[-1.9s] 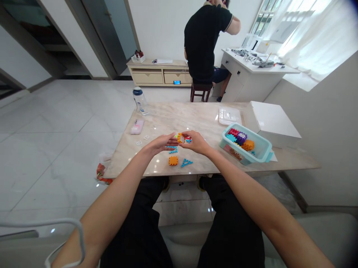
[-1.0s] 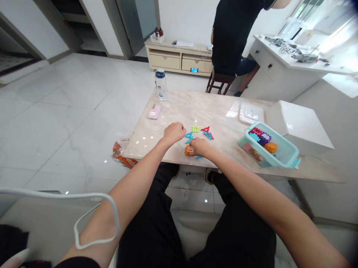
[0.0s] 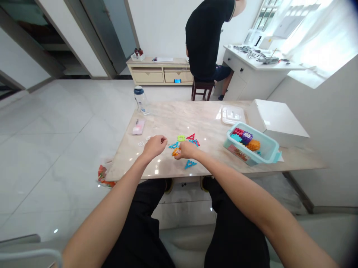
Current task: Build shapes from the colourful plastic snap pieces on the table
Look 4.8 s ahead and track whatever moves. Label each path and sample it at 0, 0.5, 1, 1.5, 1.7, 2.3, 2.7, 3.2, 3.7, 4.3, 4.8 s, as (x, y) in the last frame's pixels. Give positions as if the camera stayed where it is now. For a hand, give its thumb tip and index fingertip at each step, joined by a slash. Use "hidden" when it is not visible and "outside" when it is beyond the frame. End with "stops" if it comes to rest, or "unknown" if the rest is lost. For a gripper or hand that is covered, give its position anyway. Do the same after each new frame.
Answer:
orange square snap piece with white centre: (176, 153) (191, 138) (188, 139) (185, 140) (185, 138) (187, 139) (189, 140) (188, 136) (191, 138) (190, 139) (182, 133)
orange square snap piece: (176, 155) (191, 142) (188, 142) (185, 144) (185, 142) (186, 142) (189, 143) (187, 140) (190, 141) (188, 143) (181, 135)
left hand: (166, 141)/(168, 142) (193, 148)/(194, 134) (192, 147)/(191, 136) (191, 149)/(191, 134) (190, 147)/(190, 133) (192, 148)/(191, 134) (195, 148)/(194, 133) (194, 144)/(193, 130) (195, 144)/(195, 131) (195, 147)/(196, 132) (185, 138)/(185, 139)
right hand: (176, 160)/(181, 155) (188, 138)/(187, 144) (187, 136)/(183, 141) (184, 137)/(182, 141) (185, 136)/(181, 140) (186, 139)/(182, 142) (189, 134)/(183, 139) (187, 136)/(180, 141) (189, 138)/(181, 142) (188, 139)/(183, 143) (182, 143)/(181, 131)

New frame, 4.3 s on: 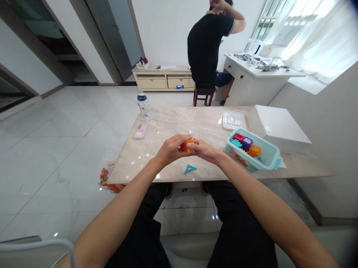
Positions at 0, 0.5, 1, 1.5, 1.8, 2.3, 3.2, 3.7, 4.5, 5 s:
orange square snap piece with white centre: (189, 144) (182, 138) (179, 139) (179, 137) (181, 134) (186, 134) (182, 137) (181, 137) (181, 139) (180, 141)
orange square snap piece: (187, 148) (181, 140) (179, 142) (178, 140) (181, 137) (185, 137) (181, 140) (180, 140) (181, 142) hidden
left hand: (194, 152)/(195, 138) (184, 143)/(185, 144) (185, 141)/(181, 147) (183, 138)/(178, 142) (182, 138)/(178, 140) (186, 139)/(182, 140) (187, 138)/(182, 144) (186, 138)/(182, 144) (186, 140)/(183, 146) (185, 142)/(182, 149)
right hand: (187, 145)/(182, 148) (182, 147)/(181, 137) (181, 148)/(178, 136) (178, 150)/(177, 133) (177, 140)/(180, 133) (181, 136)/(182, 135) (183, 144)/(179, 134) (181, 146)/(178, 132) (183, 148)/(179, 136) (182, 150)/(179, 140)

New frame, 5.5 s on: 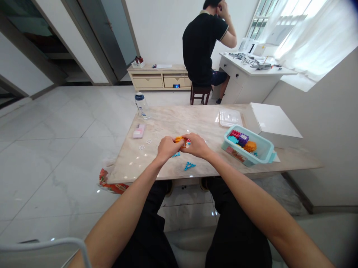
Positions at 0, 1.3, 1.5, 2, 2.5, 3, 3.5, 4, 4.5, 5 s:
orange square snap piece with white centre: (178, 139) (193, 149) (195, 151) (195, 155) (196, 155) (196, 155) (195, 155) (191, 155) (193, 154) (196, 143)
left hand: (183, 141)/(180, 148) (170, 135)/(168, 139) (171, 136)/(169, 140) (171, 138)/(171, 141) (174, 139)/(175, 140) (162, 142)/(163, 143) (164, 142)/(164, 144) (165, 144)/(165, 146) (172, 146)/(172, 147) (194, 155)/(194, 137)
right hand: (180, 149)/(180, 141) (192, 155)/(194, 149) (195, 157)/(197, 150) (196, 160)/(196, 152) (202, 146)/(203, 144) (198, 145)/(198, 143) (196, 161)/(194, 153) (196, 159)/(194, 155) (193, 158)/(192, 153) (192, 142)/(192, 143)

